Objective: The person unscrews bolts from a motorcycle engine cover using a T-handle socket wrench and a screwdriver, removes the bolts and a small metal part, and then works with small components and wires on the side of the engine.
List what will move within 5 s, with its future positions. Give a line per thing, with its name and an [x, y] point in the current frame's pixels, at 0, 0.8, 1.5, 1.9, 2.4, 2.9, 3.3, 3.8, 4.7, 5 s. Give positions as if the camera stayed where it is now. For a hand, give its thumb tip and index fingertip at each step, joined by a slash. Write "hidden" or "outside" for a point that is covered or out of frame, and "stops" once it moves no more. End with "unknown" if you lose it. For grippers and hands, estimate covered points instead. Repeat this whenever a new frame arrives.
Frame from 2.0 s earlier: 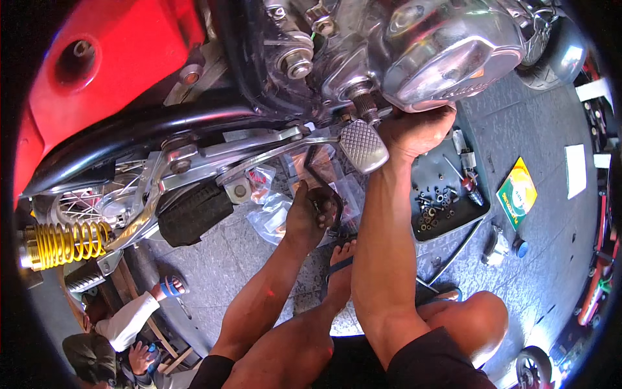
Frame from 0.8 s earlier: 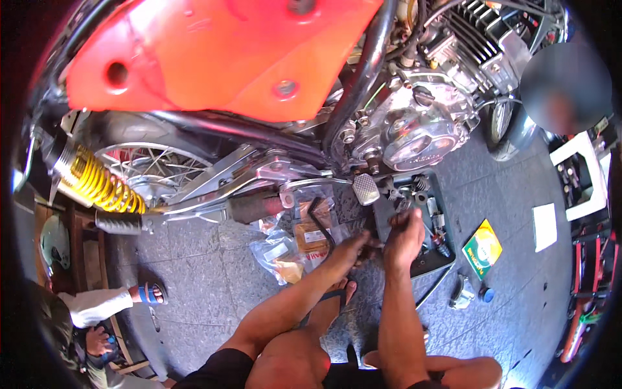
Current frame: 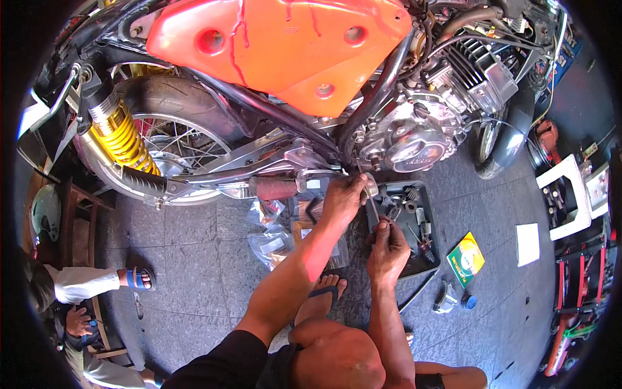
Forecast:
left hand: [366, 173]/[374, 183] [355, 170]/[362, 181] [369, 174]/[364, 186] [370, 183]/[368, 186] [371, 186]/[372, 193] [372, 184]/[374, 193] [364, 184]/[363, 194] [365, 178]/[364, 187] [360, 174]/[361, 184] [339, 160]/[365, 183]
right hand: [383, 223]/[380, 219] [366, 224]/[367, 217] [364, 220]/[373, 209] [388, 222]/[390, 214] [374, 211]/[367, 204] [370, 212]/[356, 214] [373, 212]/[363, 216] [372, 208]/[364, 206] [370, 208]/[361, 203] [389, 204]/[364, 209]

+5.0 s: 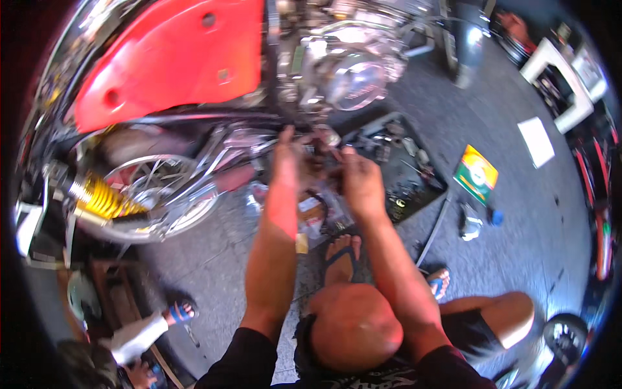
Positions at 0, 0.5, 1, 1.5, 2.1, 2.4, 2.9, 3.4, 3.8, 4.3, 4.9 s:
L-shaped steel hex key: [328, 149] [321, 150] [313, 144] [325, 150] [329, 147] [330, 144] [331, 146] [329, 147] [331, 145] [329, 147] [325, 143]
left hand: [289, 127]/[324, 137] [305, 133]/[312, 137] [302, 125]/[308, 132] [313, 127]/[318, 135] [320, 127]/[326, 132] [321, 127]/[330, 132] [321, 125]/[330, 131] [321, 126]/[328, 131] [320, 126]/[329, 132] [320, 125]/[328, 131] [308, 126]/[321, 130]
right hand: [348, 147]/[330, 162] [330, 161]/[332, 163] [335, 158]/[338, 156] [339, 154]/[321, 165] [349, 147]/[343, 164] [344, 159]/[354, 170] [353, 151]/[336, 173] [328, 163]/[341, 158] [343, 158]/[351, 168] [345, 149]/[343, 168] [319, 143]/[324, 131]

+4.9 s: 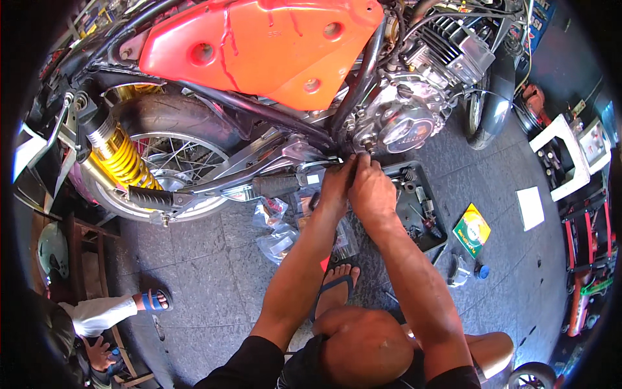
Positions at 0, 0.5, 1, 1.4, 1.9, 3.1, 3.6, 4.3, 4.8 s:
L-shaped steel hex key: [364, 176] [361, 171] [365, 176] [365, 177] [364, 177] [365, 180] [361, 188] [367, 183] [373, 183]
long T-handle socket wrench: [437, 256] [437, 256] [437, 256] [437, 256] [437, 256] [437, 256] [437, 256] [456, 227] [478, 184]
left hand: [351, 155]/[361, 162] [357, 160]/[361, 169] [360, 159]/[366, 168] [361, 159]/[366, 171] [358, 159]/[364, 167] [356, 157]/[363, 167] [362, 172]/[367, 188] [363, 167]/[373, 182] [368, 164]/[377, 179]
right hand: [359, 174]/[365, 165] [365, 171]/[365, 163] [371, 185]/[372, 192] [370, 186]/[371, 192] [368, 190]/[374, 190] [370, 195]/[376, 185] [403, 229]/[410, 224] [466, 247]/[464, 259] [556, 150]/[550, 127]

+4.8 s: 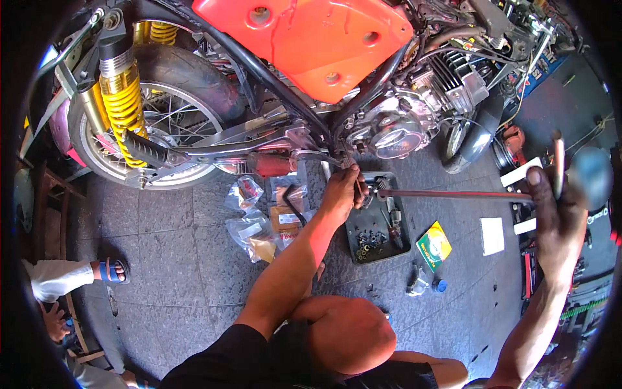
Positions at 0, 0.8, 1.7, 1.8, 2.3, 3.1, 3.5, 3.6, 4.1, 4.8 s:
L-shaped steel hex key: [357, 183] [357, 185] [353, 183] [352, 183] [352, 183] [356, 182] [344, 193] [346, 190] [372, 154] [363, 152]
long T-handle socket wrench: [459, 194] [398, 171] [451, 174] [449, 173] [455, 165] [376, 270] [393, 276] [410, 252] [401, 208] [389, 202]
left hand: [355, 164]/[361, 179] [356, 165]/[362, 180] [349, 165]/[351, 183] [349, 166]/[351, 183] [350, 167]/[354, 186] [350, 166]/[355, 183] [358, 197]/[359, 213] [355, 202]/[355, 217] [381, 169]/[388, 180] [372, 161]/[383, 175]
right hand: [530, 173]/[528, 157] [417, 128]/[423, 117] [485, 146]/[501, 119] [485, 147]/[501, 120] [490, 134]/[487, 132] [371, 271]/[377, 281] [404, 261]/[409, 271] [439, 251]/[435, 256] [409, 245]/[407, 233] [385, 242]/[398, 221]

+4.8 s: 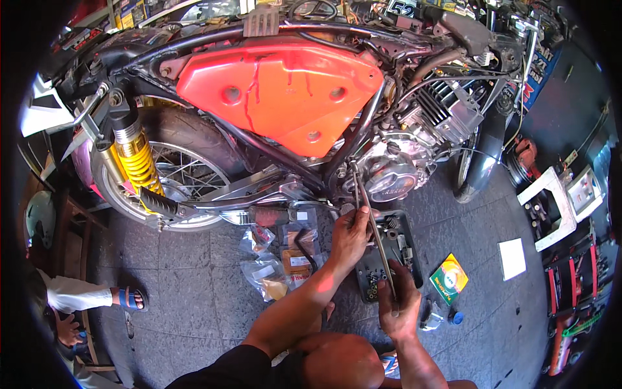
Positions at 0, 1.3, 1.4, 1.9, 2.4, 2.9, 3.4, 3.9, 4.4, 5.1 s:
L-shaped steel hex key: [357, 197] [391, 173] [393, 174] [422, 177] [415, 139] [405, 130] [419, 144] [414, 156] stops
long T-handle socket wrench: [379, 245] [349, 311] stops
left hand: [365, 205]/[378, 217] [395, 172]/[406, 193] [399, 176]/[407, 196] [418, 194]/[401, 178] [399, 163]/[384, 156] [397, 159]/[386, 154] [399, 162]/[387, 154] [399, 163]/[391, 162] [402, 154]/[408, 163] [400, 153]/[404, 167]
right hand: [379, 283]/[393, 261] [362, 340]/[366, 332] [367, 325]/[372, 317] [429, 170]/[429, 179] [414, 127]/[414, 134] [402, 115]/[405, 120] [431, 127]/[430, 132] [434, 148]/[427, 154] [434, 153]/[424, 156] [427, 151]/[423, 159]

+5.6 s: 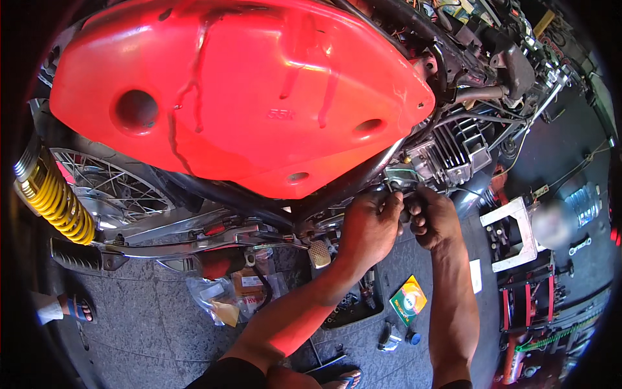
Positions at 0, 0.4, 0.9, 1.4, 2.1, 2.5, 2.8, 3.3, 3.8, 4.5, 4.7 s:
L-shaped steel hex key: [407, 195] [433, 223] [400, 204] [396, 202] [402, 242] [409, 239] [405, 238] [401, 243] [397, 241] [386, 233] [384, 230]
left hand: [399, 193]/[400, 214] [411, 237]/[401, 251] [397, 202]/[394, 220] [391, 195]/[392, 216] [394, 191]/[400, 206] [393, 190]/[400, 203] [395, 194]/[399, 206] [403, 211]/[404, 225] [404, 212]/[401, 230] [385, 204]/[380, 220] [386, 203]/[381, 212]
right hand: [422, 184]/[415, 196] [451, 206]/[435, 208] [407, 238]/[410, 212] [406, 239]/[402, 206] [421, 271]/[398, 291] [431, 269]/[408, 274] [417, 272]/[405, 279] [426, 270]/[401, 274] [417, 270]/[400, 288] [400, 262]/[384, 258] [389, 249]/[376, 249]

